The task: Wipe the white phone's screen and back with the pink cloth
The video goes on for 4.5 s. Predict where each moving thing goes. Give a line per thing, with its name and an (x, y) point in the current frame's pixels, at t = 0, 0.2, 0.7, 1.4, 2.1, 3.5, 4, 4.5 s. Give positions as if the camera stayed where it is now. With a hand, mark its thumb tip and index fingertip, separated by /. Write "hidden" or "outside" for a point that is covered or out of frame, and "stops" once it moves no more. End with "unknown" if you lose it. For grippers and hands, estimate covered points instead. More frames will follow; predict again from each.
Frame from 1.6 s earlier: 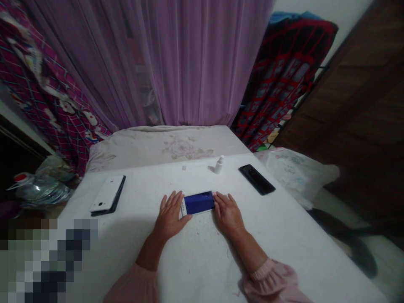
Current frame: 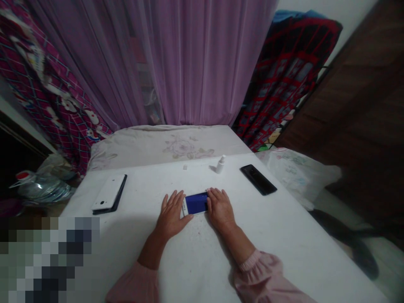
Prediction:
small pink cloth: (208, 192) (201, 193) (201, 194) (203, 196) (212, 196) (206, 204) (208, 205) (213, 204)
right hand: (208, 198)/(205, 189) (202, 201)/(199, 192) (202, 202)/(199, 192) (205, 204)/(202, 194) (212, 204)/(210, 194) (208, 216)/(205, 203) (210, 218)/(206, 204) (213, 216)/(210, 203)

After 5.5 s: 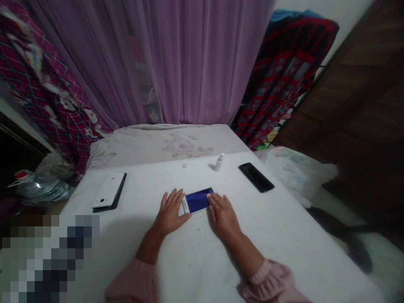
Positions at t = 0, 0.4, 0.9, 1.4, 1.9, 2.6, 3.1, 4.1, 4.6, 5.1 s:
white phone with blue screen: (199, 200) (200, 199) (202, 202) (207, 203) (204, 198) (204, 204) stops
small pink cloth: (209, 197) (203, 200) (209, 191) (236, 202) (236, 202) (215, 192) (204, 194) (223, 198) stops
left hand: (187, 213)/(185, 195) (189, 212)/(184, 196) (195, 225)/(192, 213) (194, 196)/(211, 188) (186, 196)/(197, 184) (197, 216)/(190, 198) (200, 216)/(192, 197) (197, 217)/(191, 198) stops
right hand: (210, 207)/(206, 196) (205, 211)/(199, 199) (212, 196)/(208, 190) (236, 199)/(232, 192) (236, 199)/(232, 193) (219, 195)/(212, 189) (207, 201)/(200, 193) (230, 207)/(219, 197) (230, 206)/(218, 196) (228, 202)/(217, 195)

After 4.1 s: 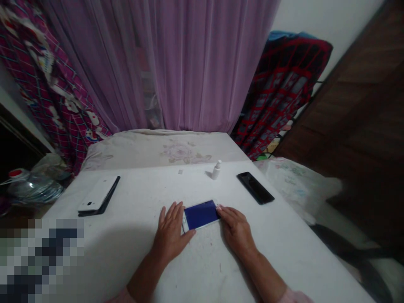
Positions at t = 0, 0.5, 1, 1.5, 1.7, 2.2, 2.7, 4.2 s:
small pink cloth: (219, 208) (218, 207) (218, 207) (212, 215) (220, 213) (214, 214) stops
right hand: (226, 218)/(215, 207) (226, 218)/(213, 206) (224, 213)/(213, 204) (215, 225)/(206, 214) (225, 221)/(214, 210) (215, 223)/(208, 214) (215, 217)/(209, 210) (216, 211)/(212, 209)

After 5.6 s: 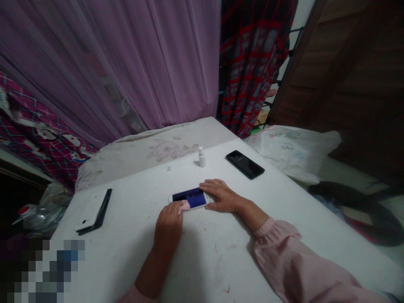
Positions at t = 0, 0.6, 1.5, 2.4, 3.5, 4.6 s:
small pink cloth: (184, 205) (188, 202) (200, 192) (204, 202) (201, 201) (199, 198)
left hand: (178, 209)/(184, 202) (185, 207)/(190, 201) (197, 195)/(202, 193) (201, 202)/(207, 200) (197, 204)/(203, 201) (196, 200)/(202, 199)
right hand: (206, 209)/(196, 188) (206, 208)/(197, 187) (206, 208)/(198, 178) stops

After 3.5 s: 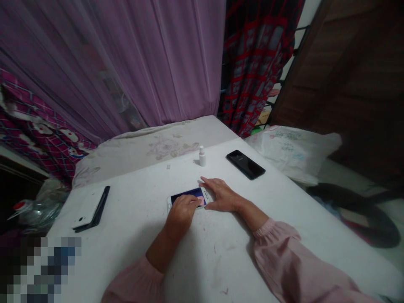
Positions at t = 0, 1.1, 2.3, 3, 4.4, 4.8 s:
small pink cloth: (200, 201) (198, 198) (197, 198) (194, 197) (198, 193) (199, 202)

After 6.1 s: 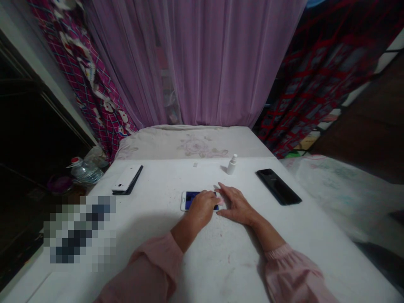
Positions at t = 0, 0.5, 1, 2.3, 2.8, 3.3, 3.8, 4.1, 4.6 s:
small pink cloth: (219, 201) (210, 207) (217, 206) (215, 193) (223, 201) (214, 208) (189, 199) (190, 190) (215, 195)
left hand: (218, 203)/(222, 203) (207, 209)/(212, 207) (216, 210)/(220, 209) (213, 193)/(215, 195) (222, 202)/(227, 201) (211, 208)/(215, 209) (187, 200)/(192, 199) (190, 191)/(192, 192) (214, 196)/(216, 197)

